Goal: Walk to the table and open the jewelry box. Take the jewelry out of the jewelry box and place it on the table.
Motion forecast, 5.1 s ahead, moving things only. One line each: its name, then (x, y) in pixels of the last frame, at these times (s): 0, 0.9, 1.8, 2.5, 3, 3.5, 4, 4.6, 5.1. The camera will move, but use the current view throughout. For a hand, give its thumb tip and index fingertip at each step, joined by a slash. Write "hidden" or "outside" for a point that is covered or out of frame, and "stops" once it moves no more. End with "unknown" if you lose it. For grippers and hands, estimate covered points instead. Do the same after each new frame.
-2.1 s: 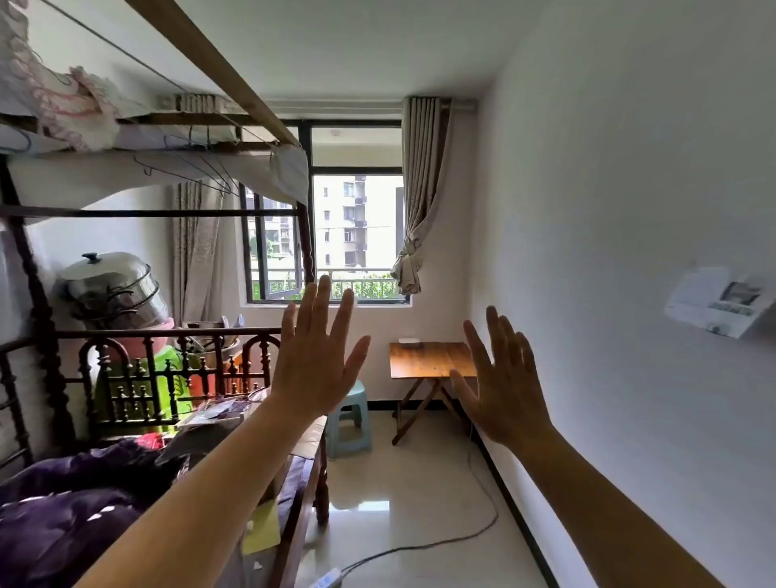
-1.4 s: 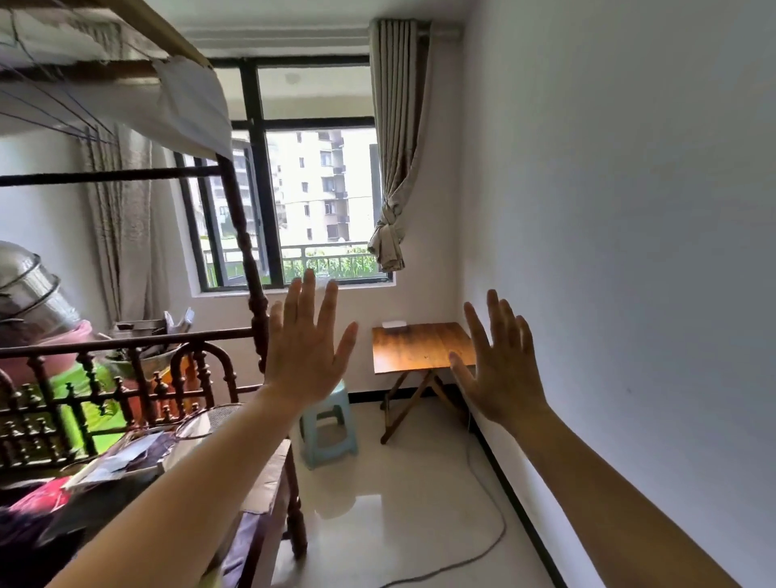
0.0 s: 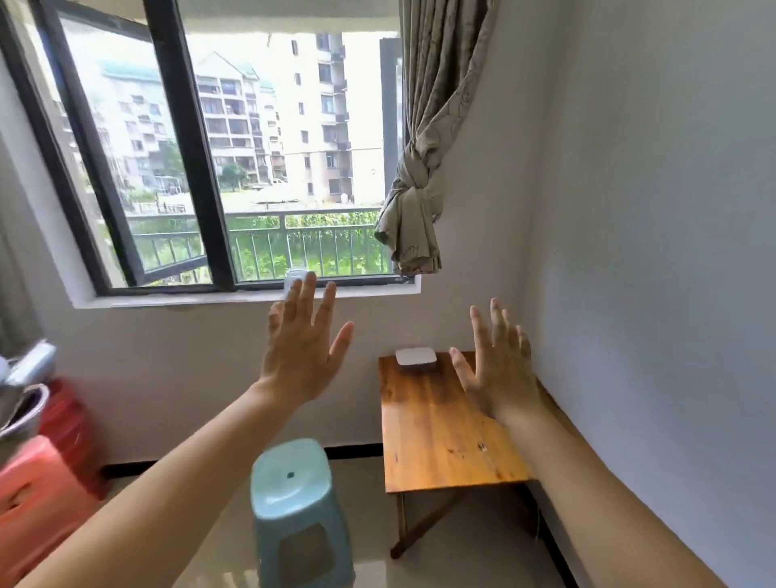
clear jewelry box with white lid: (416, 359) (416, 359) (416, 359) (424, 358) (428, 369) (413, 379) (407, 374) (412, 373) (416, 365)
left hand: (349, 324)/(329, 284) (388, 291)/(385, 280) (414, 332)/(409, 329) (415, 353)/(415, 349) (421, 363)/(426, 359) (402, 386)/(413, 373) (403, 360)/(409, 363) (407, 362)/(407, 367) (407, 355)/(406, 359)
right hand: (454, 349)/(476, 307) (440, 316)/(459, 302) (454, 351)/(471, 346) (433, 360)/(445, 360) (434, 375)/(448, 376) (418, 387)/(438, 392) (413, 388)/(432, 386) (417, 385)/(434, 385) (427, 373)/(435, 367)

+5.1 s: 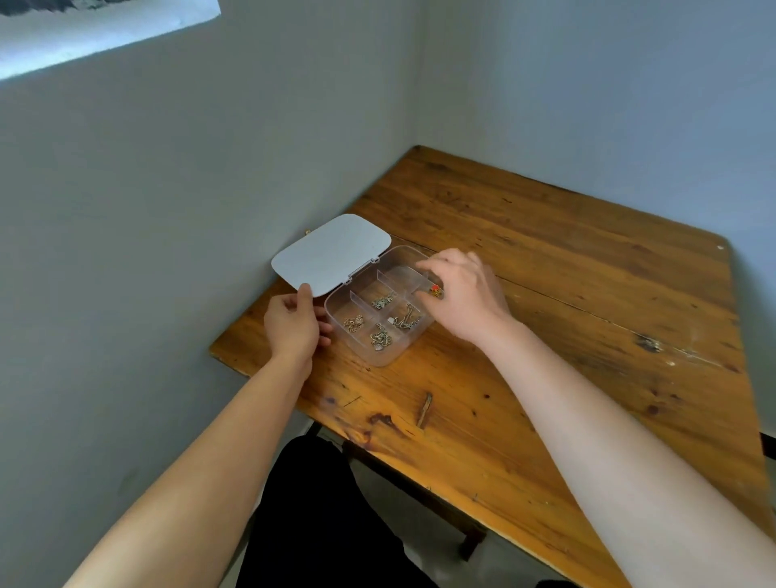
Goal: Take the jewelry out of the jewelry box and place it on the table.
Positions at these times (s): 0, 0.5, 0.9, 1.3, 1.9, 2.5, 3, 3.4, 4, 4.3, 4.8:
clear jewelry box with white lid: (367, 293) (379, 297) (379, 294) (393, 293) stops
rose-gold chain: (354, 324) (354, 324) (354, 324) (367, 316) (384, 300) (532, 395) (519, 393) stops
thin silver chain: (382, 302) (387, 303) (391, 305) (425, 289) (539, 283) (611, 417) stops
silver necklace with round pendant: (380, 338) (380, 338) (380, 338) (380, 338) (380, 338) (380, 338) (383, 341) (387, 344) (391, 348) stops
long silver necklace with pendant: (404, 320) (404, 320) (404, 320) (404, 320) (404, 320) (404, 320) (404, 320) (404, 320) (412, 335) (419, 337) (419, 330)
left hand: (299, 284)/(304, 295) (324, 272)/(323, 276) (329, 273)/(316, 259) (360, 301)/(368, 295) (387, 291)/(385, 298) (527, 380)/(526, 379) (466, 340)/(467, 321) (399, 339)/(389, 350) (400, 348)/(401, 337) (396, 352)/(391, 359) (398, 353)/(397, 355)
right hand: (415, 292)/(416, 262) (402, 293)/(405, 281) (389, 307)/(401, 306) (424, 280)/(424, 281) (548, 268)/(539, 269) (619, 400)/(614, 405) (574, 361)/(564, 353) (473, 338)/(449, 309) (433, 341)/(396, 322) (426, 345)/(409, 333) (421, 321)/(427, 318)

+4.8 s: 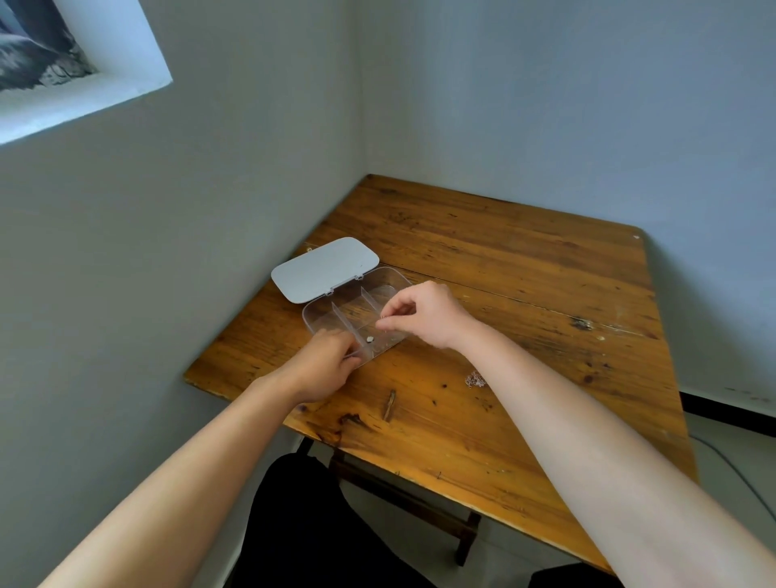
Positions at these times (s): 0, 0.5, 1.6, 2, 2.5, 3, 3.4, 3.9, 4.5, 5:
silver necklace with round pendant: (358, 355) (352, 338) (515, 361) (503, 370) stops
long silver necklace with pendant: (376, 332) (414, 285) (597, 359) (569, 355) (580, 367) stops
gold necklace with red pendant: (411, 313) (411, 313) (411, 313) hidden hidden hidden hidden (401, 327) (406, 331) (430, 303)
left hand: (361, 357)/(360, 358) (358, 341)/(353, 334) (518, 344)/(522, 342) (474, 324)/(480, 319) (360, 328)/(356, 324) stops
right hand: (377, 324)/(381, 320) (434, 244)/(437, 242) (605, 336)/(603, 335) (578, 344)/(568, 335) (441, 326)/(406, 312) (413, 333)/(406, 324) (422, 325)/(408, 331) (411, 338)/(399, 325) (412, 339)/(408, 335) (440, 287)/(447, 286)

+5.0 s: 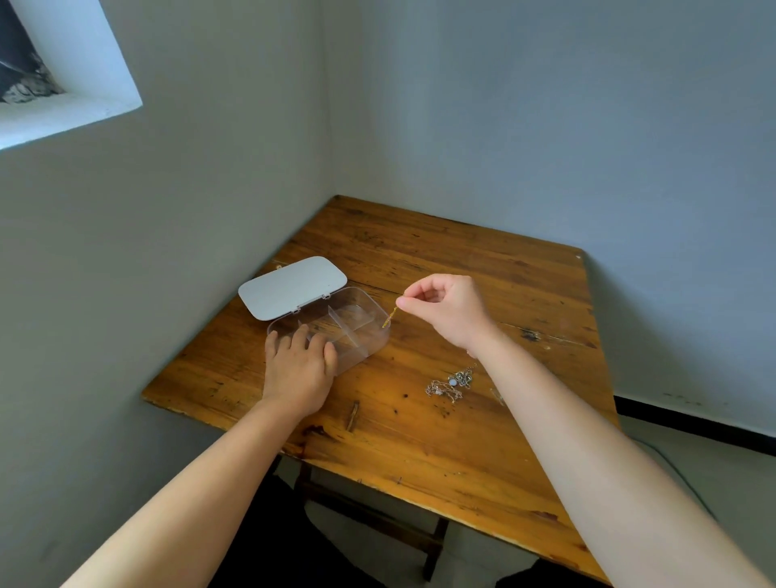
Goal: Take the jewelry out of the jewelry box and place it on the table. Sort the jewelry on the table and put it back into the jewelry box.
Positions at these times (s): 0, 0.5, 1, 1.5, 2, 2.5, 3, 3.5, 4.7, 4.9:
rose-gold chain: (441, 390) (441, 390) (441, 390) (441, 396) (438, 394) (340, 302) (309, 345) hidden (306, 371) (306, 371)
thin silver chain: (498, 398) (498, 398) (498, 398) (494, 394) (512, 402) (446, 310) (335, 325) (335, 357) stops
gold necklace with red pendant: (390, 316) (495, 411) (494, 434) stops
left hand: (323, 346)/(321, 344) (414, 386)/(416, 373) (434, 406)/(441, 377) (430, 411)/(435, 403) (419, 397)/(439, 385) (336, 278)/(343, 271) (304, 333)/(311, 323) (309, 336)/(317, 328) (450, 375)/(447, 375) (439, 371)/(441, 373)
right hand: (399, 301)/(405, 300) (496, 398)/(497, 391) (512, 398)/(519, 379) (501, 397)/(502, 396) (524, 394)/(522, 400) (458, 295)/(449, 300) (342, 307)/(338, 313) (384, 316)/(374, 312) (526, 380)/(530, 383) (532, 374)/(531, 379)

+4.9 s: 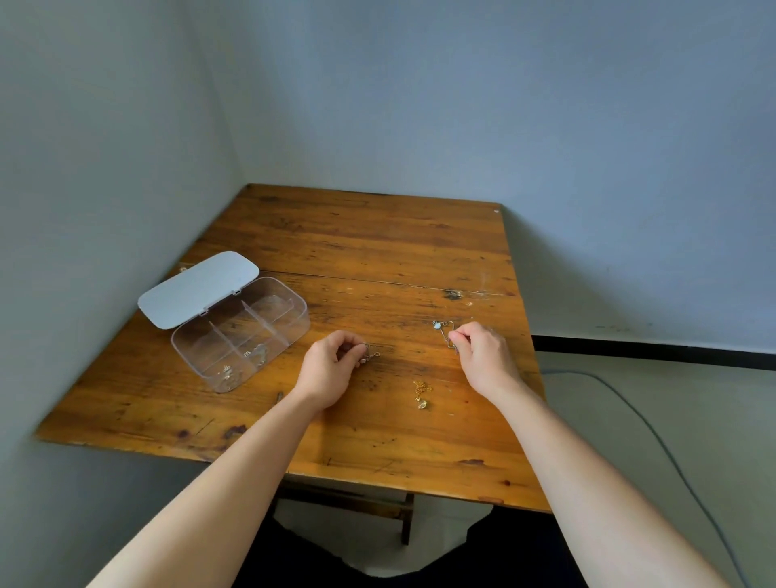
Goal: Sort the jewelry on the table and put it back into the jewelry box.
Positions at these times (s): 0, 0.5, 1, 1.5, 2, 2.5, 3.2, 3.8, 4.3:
silver necklace with round pendant: (367, 355) (262, 307) (196, 308) (234, 328) (234, 331) stops
long silver necklace with pendant: (447, 332) (391, 285) (265, 236) (280, 295) (284, 318) stops
gold necklace with red pendant: (421, 396) (421, 396) (421, 396) (421, 396) (421, 396) (421, 396) (427, 388) (360, 315) (261, 280)
left hand: (361, 346)/(364, 348) (256, 292)/(263, 292) (183, 284)/(188, 283) (226, 315)/(226, 308) (227, 316)/(229, 308) (354, 372)/(355, 368) (348, 388)/(355, 381) (249, 341)/(244, 328) (217, 346)/(207, 329)
right hand: (454, 332)/(456, 337) (391, 241)/(383, 231) (275, 178)/(271, 169) (282, 260)/(278, 262) (305, 277)/(297, 274) (414, 364)/(418, 356) (417, 383)/(418, 382) (359, 298)/(358, 303) (263, 268)/(265, 268)

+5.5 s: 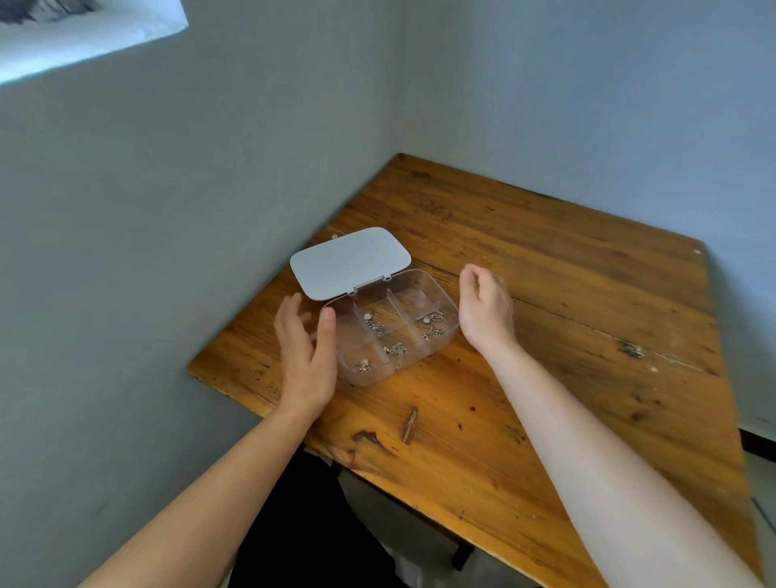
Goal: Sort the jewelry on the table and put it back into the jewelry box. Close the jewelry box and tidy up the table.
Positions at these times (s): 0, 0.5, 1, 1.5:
clear jewelry box with white lid: (376, 312) (378, 307) (397, 327) (388, 324)
left hand: (325, 310)/(300, 292) (294, 248)/(292, 243) (333, 340)/(339, 321) (387, 372)/(380, 318)
right hand: (467, 272)/(467, 267) (457, 311)/(452, 303) (474, 307)/(451, 306) (455, 311)/(445, 301)

